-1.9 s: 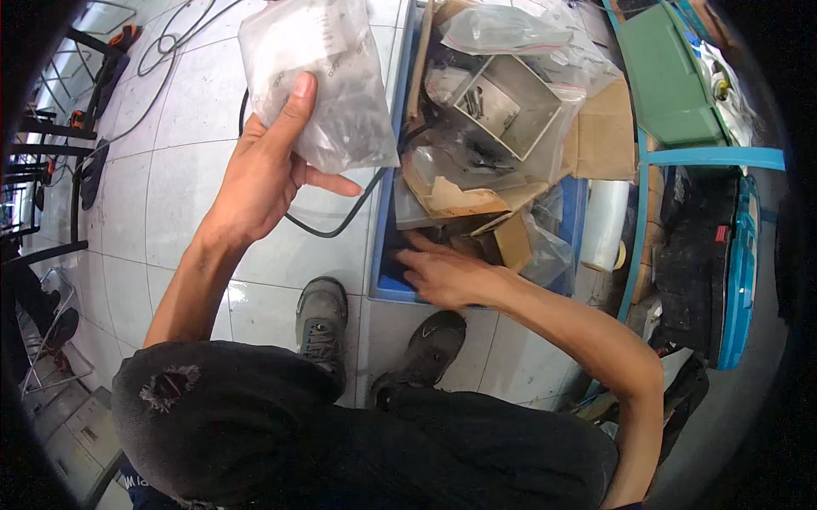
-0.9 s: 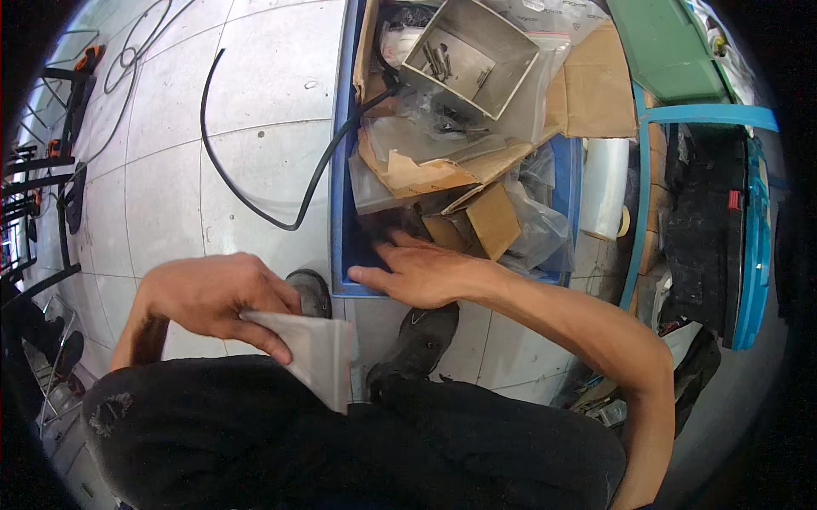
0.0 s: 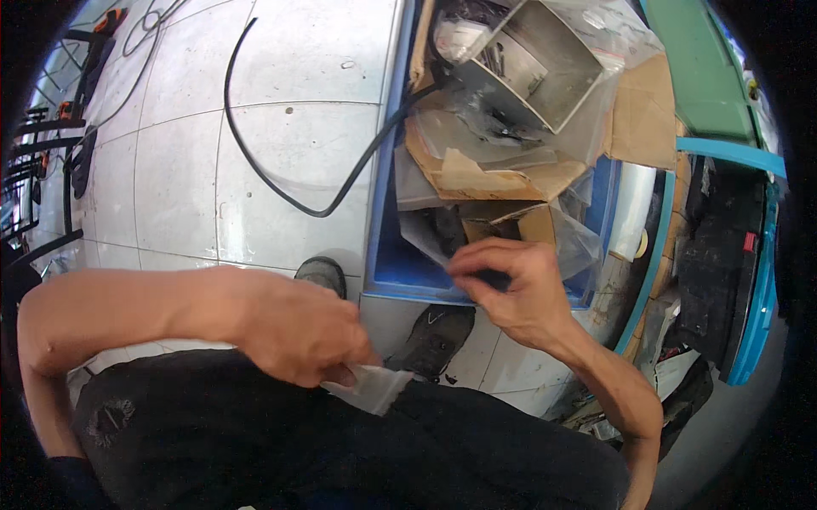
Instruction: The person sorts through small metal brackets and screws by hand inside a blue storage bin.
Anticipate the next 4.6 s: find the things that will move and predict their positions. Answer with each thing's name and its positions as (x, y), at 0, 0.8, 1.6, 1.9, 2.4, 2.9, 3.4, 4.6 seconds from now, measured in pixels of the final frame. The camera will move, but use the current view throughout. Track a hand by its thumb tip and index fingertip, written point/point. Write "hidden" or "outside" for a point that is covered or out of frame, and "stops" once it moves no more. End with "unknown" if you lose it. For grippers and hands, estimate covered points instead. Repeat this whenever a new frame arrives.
labeled zip bag of small parts: (370, 386) (423, 344) (636, 157) (590, 193) (475, 234) (469, 133) (527, 257) hidden
cloudy bag of washers: (431, 235) (617, 149) hidden hidden hidden hidden hidden hidden
small brown cardboard box: (513, 226) (513, 226) (513, 226) (513, 226) (513, 226) (501, 229) (586, 272) hidden
left hand: (345, 382)/(338, 367) (536, 214)/(539, 183) unknown
right hand: (460, 289)/(453, 258) (714, 148)/(721, 149) unknown

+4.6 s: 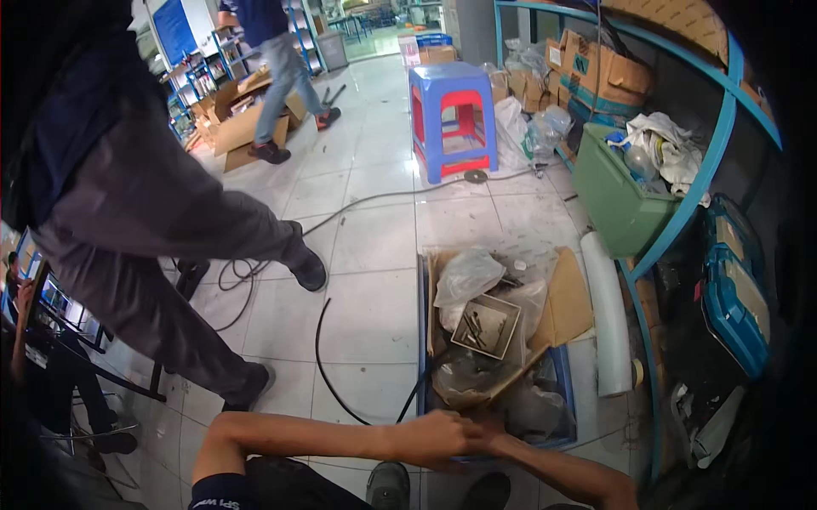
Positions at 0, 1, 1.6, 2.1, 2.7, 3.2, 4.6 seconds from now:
large clear bag with metal brackets: (534, 411) (544, 394) (486, 442) (461, 452) (449, 457) (480, 439) hidden
crumpled clear zip bag with red seal: hidden hidden (529, 402) (529, 402) (542, 384) (565, 363) hidden
left hand: (464, 466)/(472, 447) (532, 433)/(561, 403) (444, 479)/(482, 475) (441, 499)/(466, 499) (447, 501)/(436, 490) (484, 499)/(472, 478) (558, 398)/(556, 371)
right hand: (453, 426)/(457, 420) (574, 411)/(574, 404) (570, 424)/(570, 418) (501, 452)/(510, 440) (556, 383)/(551, 371) (590, 344)/(587, 337) (573, 331)/(575, 305)

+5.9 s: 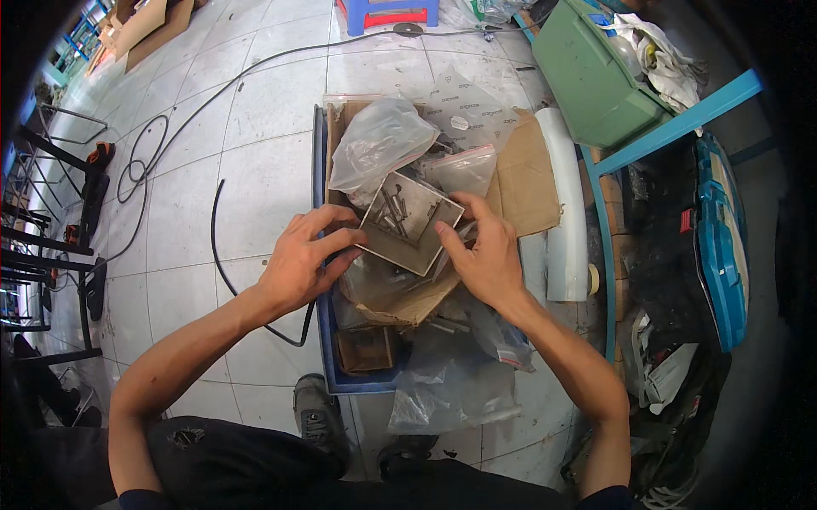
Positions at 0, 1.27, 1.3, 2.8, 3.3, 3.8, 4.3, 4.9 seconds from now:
square gray metal box with pins: (408, 223) (405, 154) (398, 138) (260, 223) stops
clear zip bag with a few screws: hidden (455, 235) (453, 235) (553, 238) (488, 249) (424, 229) (217, 86) hidden
bulging zip bag of gray parts: (380, 144) (380, 144) (380, 144) (380, 144) (380, 144) (380, 144) (384, 218) (212, 194)
left hand: (353, 255)/(363, 239) (354, 203)/(351, 183) (344, 185)/(339, 163) (249, 235)/(241, 218) (445, 275)/(456, 256) (391, 249)/(405, 248) (179, 97)/(229, 70) (252, 153)/(294, 150)
right hand: (444, 228)/(459, 200) (473, 237)/(494, 202) (472, 241)/(490, 206) (628, 160)/(603, 181) (593, 149)/(549, 164) (479, 228)/(457, 221) (428, 214)/(391, 190) (306, 151)/(304, 138)

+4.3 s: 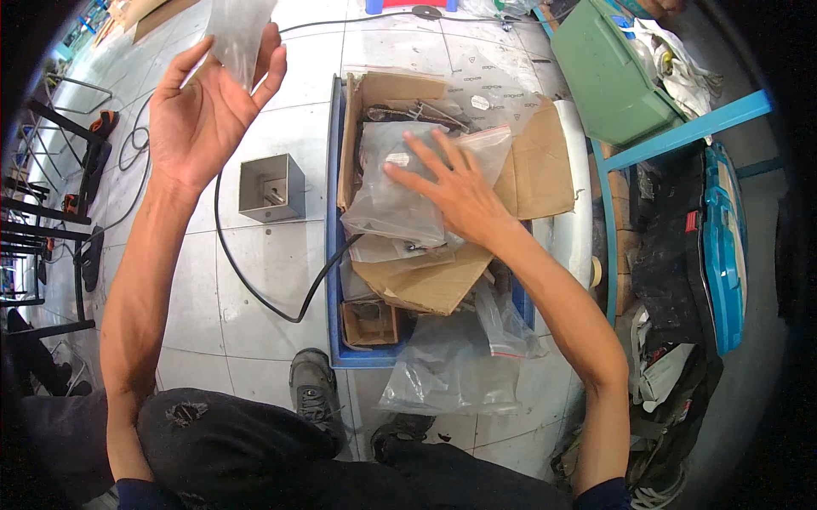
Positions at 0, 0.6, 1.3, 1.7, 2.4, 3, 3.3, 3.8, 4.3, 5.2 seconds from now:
bulging zip bag of gray parts: (398, 185) (225, 140) (124, 193) (131, 213) (154, 197) (193, 201) (210, 211) (306, 221) stops
black cable with white-wrapped end: (297, 319) (297, 319) (300, 310) (355, 301) (384, 276) (316, 319) stops
large torn cardboard box of parts: (434, 210) (434, 210) (434, 210) (434, 210) (434, 210) (445, 189) (423, 179) (422, 184) (436, 192) (568, 388)
left hand: (199, 42)/(256, 19) (266, 109)/(309, 111) (145, 162)/(173, 135) (147, 189)/(179, 162) (165, 182)/(206, 161) (209, 194)/(249, 175) (232, 203)/(264, 191) (274, 206)/(280, 205) (375, 117)/(347, 122) (570, 385)/(552, 373)
right hand: (440, 186)/(406, 158) (348, 85)/(332, 88) (444, 228)/(432, 207) (465, 227)/(450, 173) (448, 131)/(444, 109) (552, 155)/(586, 134) (477, 157)/(497, 146) (472, 155)/(511, 148) (475, 168)/(526, 142) (581, 411)/(614, 390)

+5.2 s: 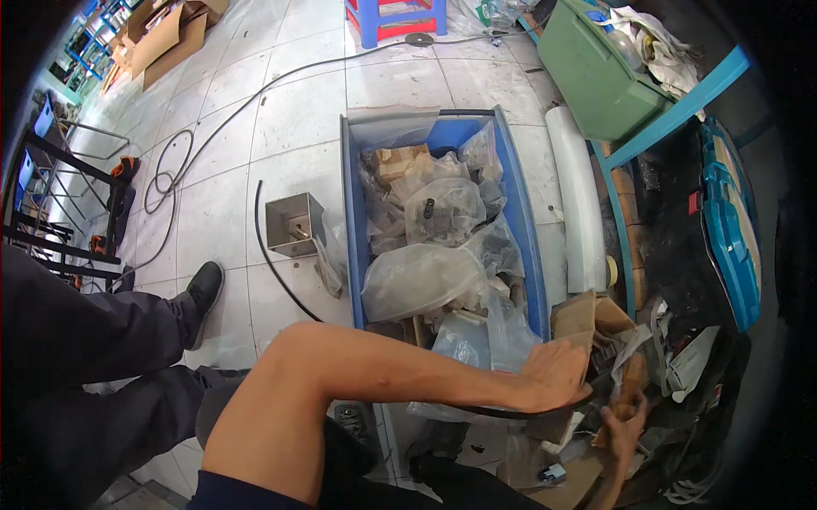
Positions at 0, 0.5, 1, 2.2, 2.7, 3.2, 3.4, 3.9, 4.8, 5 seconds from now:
large torn cardboard box of parts: (587, 389) (562, 410) (568, 409) (569, 391) stops
thin metal rod: hidden hidden hidden (346, 149) (331, 155) (333, 149) (322, 156) (363, 165) (353, 174) (357, 164)
frosted bag of metal pins: hidden hidden hidden hidden (382, 202) (378, 198) (395, 188) (410, 200) (425, 184) (430, 182)
left hand: (585, 384)/(567, 374) (407, 193)/(410, 190) (379, 188)/(381, 188) (323, 164)/(324, 166) (318, 185)/(313, 182) (329, 176)/(335, 168) (323, 179)/(334, 176) (385, 193)/(372, 199) (391, 204)/(367, 185) (402, 207)/(376, 182)
right hand: (606, 412)/(638, 389) (565, 422)/(602, 410) (590, 414)/(625, 398) (447, 249)/(458, 240) (386, 200)/(385, 199) (389, 196)/(387, 188) (401, 188)/(398, 178) (423, 197)/(413, 185) (444, 179)/(439, 180) (459, 163)/(455, 171)

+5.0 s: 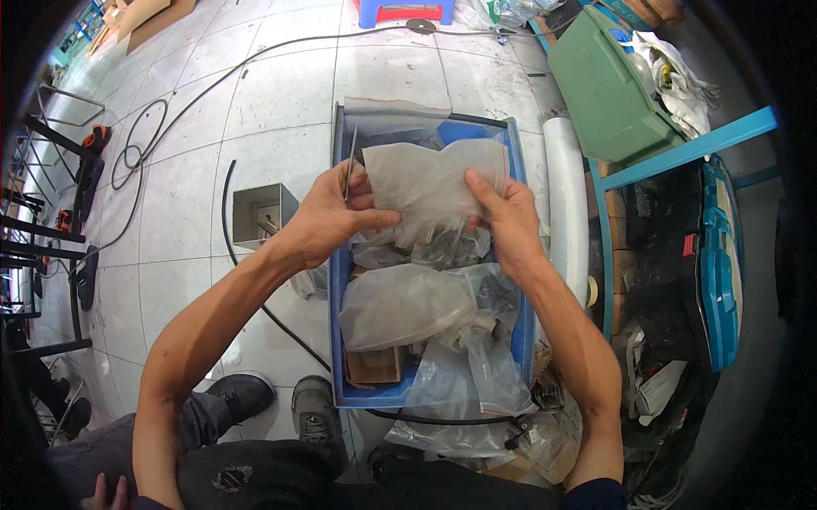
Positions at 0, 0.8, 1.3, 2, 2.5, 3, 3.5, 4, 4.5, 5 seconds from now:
thin metal rod: (350, 163) (314, 113) (362, 228) (434, 389) (431, 383) (434, 381) (428, 384) (429, 388) (433, 386) (438, 387)
frosted bag of metal pins: (430, 189) (405, 148) stops
large dusty plastic bag: (407, 306) (407, 306) (428, 335) (424, 378) (423, 384) (427, 384) (428, 384) (426, 387) (428, 386) (437, 385)
left hand: (398, 219)/(370, 187) (356, 134)/(335, 143) (406, 346)/(399, 308) (388, 387)/(403, 370) (380, 384)/(399, 365) (387, 385)/(399, 368) (400, 399)/(399, 370) (397, 398)/(399, 371) (401, 391)/(408, 367) (398, 392)/(408, 368)
right hand: (469, 175)/(461, 182) (439, 251)/(434, 234) (469, 293)/(488, 280) (443, 287)/(421, 256) (447, 204)/(443, 196) (428, 274)/(425, 270) (395, 260)/(382, 258) (402, 210)/(410, 197) (405, 236)/(390, 214) (416, 252)/(407, 238)

